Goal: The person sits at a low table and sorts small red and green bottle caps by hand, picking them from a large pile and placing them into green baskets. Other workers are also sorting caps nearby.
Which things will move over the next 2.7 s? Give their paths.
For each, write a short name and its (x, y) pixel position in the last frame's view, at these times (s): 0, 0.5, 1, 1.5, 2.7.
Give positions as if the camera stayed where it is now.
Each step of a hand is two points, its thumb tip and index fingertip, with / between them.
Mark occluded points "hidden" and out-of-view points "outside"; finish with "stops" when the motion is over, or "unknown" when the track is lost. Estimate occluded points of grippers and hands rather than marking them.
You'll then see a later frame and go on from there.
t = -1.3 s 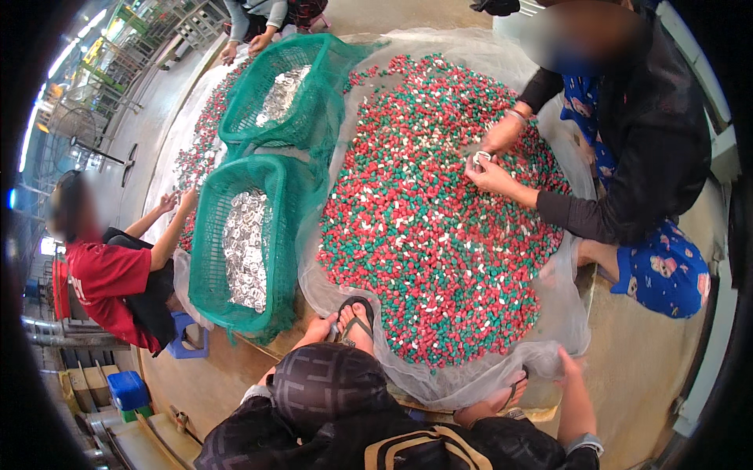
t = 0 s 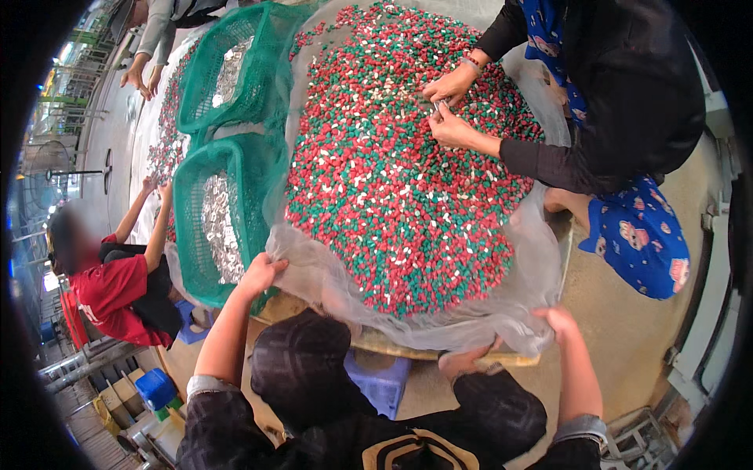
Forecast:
white mesh net holding red and green caps: (412, 200) (390, 167) (381, 155) (422, 194) (450, 203)
left hand: (283, 264)/(281, 263) (258, 315)/(263, 303) (244, 235)/(249, 243) (314, 281)/(313, 275) (449, 384)/(446, 380)
right hand: (532, 317)/(534, 311) (482, 359)/(477, 358) (500, 289)/(494, 289) (478, 377)/(480, 352) (638, 172)/(598, 149)

